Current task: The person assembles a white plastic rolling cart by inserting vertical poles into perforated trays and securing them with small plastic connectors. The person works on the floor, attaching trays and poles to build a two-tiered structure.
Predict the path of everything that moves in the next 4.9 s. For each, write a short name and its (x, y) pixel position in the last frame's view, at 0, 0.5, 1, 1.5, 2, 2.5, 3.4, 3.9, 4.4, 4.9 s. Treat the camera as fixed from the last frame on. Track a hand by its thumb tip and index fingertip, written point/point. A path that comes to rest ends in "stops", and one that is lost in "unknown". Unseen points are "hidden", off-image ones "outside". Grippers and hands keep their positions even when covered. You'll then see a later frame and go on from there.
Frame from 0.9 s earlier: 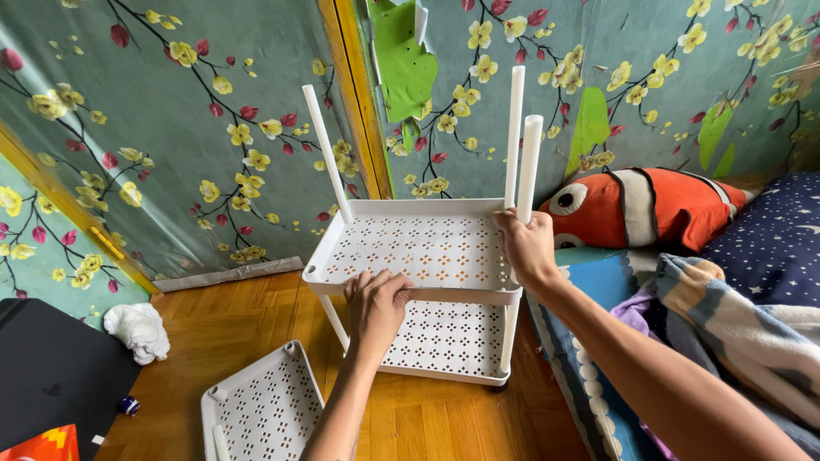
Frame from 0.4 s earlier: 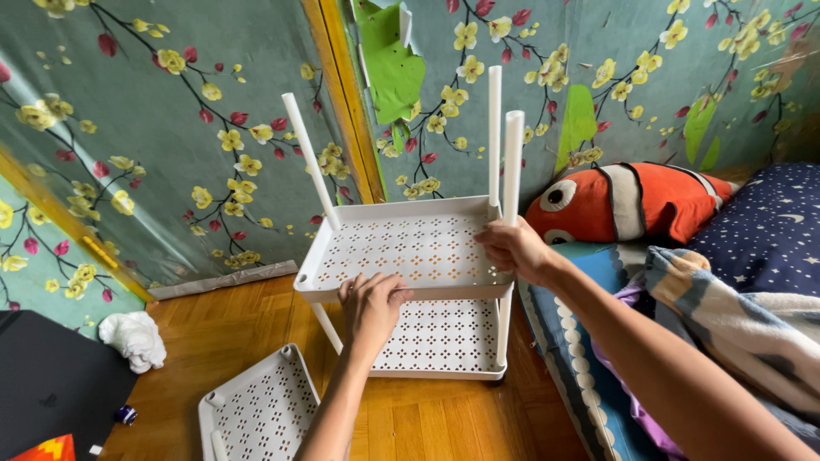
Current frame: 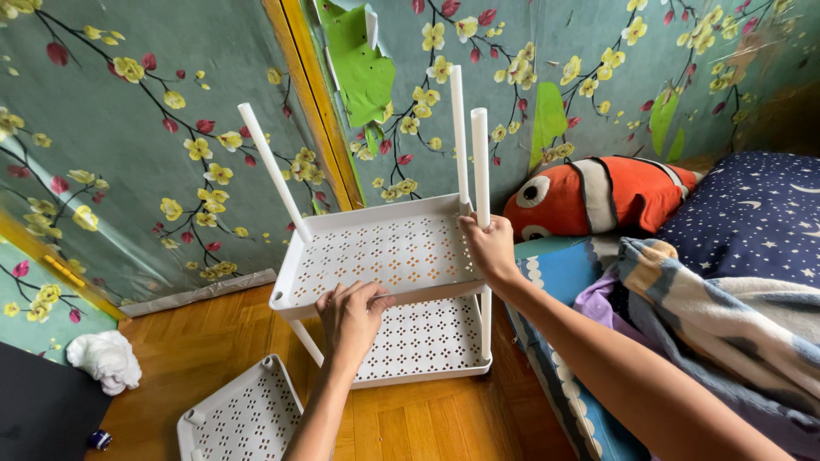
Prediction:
white plastic rolling cart: (388, 282) (394, 282) (390, 285) (395, 287) (393, 292) (389, 306) stops
white plastic pole: (482, 192) (485, 195) (490, 188) (493, 165) (471, 133) (443, 133) stops
white plastic pole: outside outside outside outside outside outside (181, 435) (285, 411) (288, 381) (312, 371)
left hand: (392, 298)/(384, 296) (368, 302)/(343, 304) (373, 302)/(346, 310) (331, 307)/(313, 297) (368, 330)/(358, 308) (246, 388)/(245, 390) (239, 458)/(222, 446) outside/(313, 436) (328, 432)/(309, 406) (351, 425)/(336, 392)
right hand: (463, 220)/(467, 240) (455, 204)/(475, 221) (461, 192)/(469, 208) (413, 339)/(403, 299) (438, 291)/(444, 281) (363, 440)/(361, 418) outside/(317, 454) (321, 359)/(314, 353) outside/(330, 397) (375, 402)/(376, 397)

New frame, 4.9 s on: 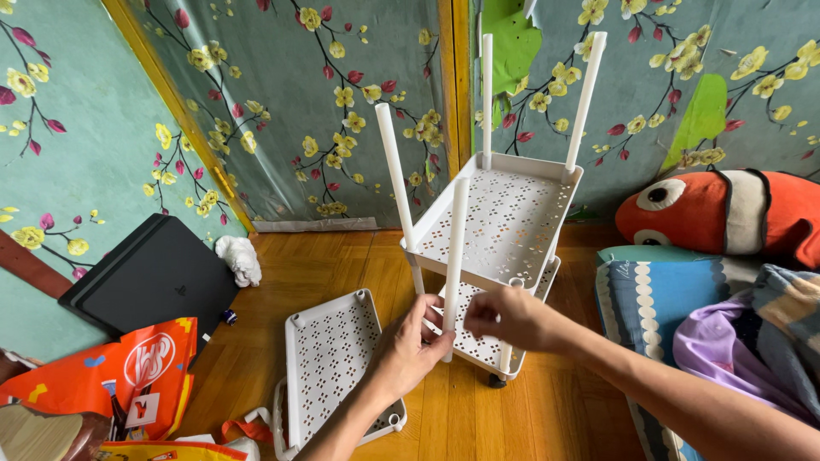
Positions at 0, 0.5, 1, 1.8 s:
white plastic pole: (454, 269) (500, 250) (560, 172) (525, 189)
left hand: (454, 335)/(444, 307) (469, 319)/(469, 294) (489, 268)/(484, 258) (487, 276)/(481, 278)
right hand: (474, 326)/(474, 323) (489, 240)/(488, 238) (531, 151)/(554, 193) (500, 181)/(526, 206)

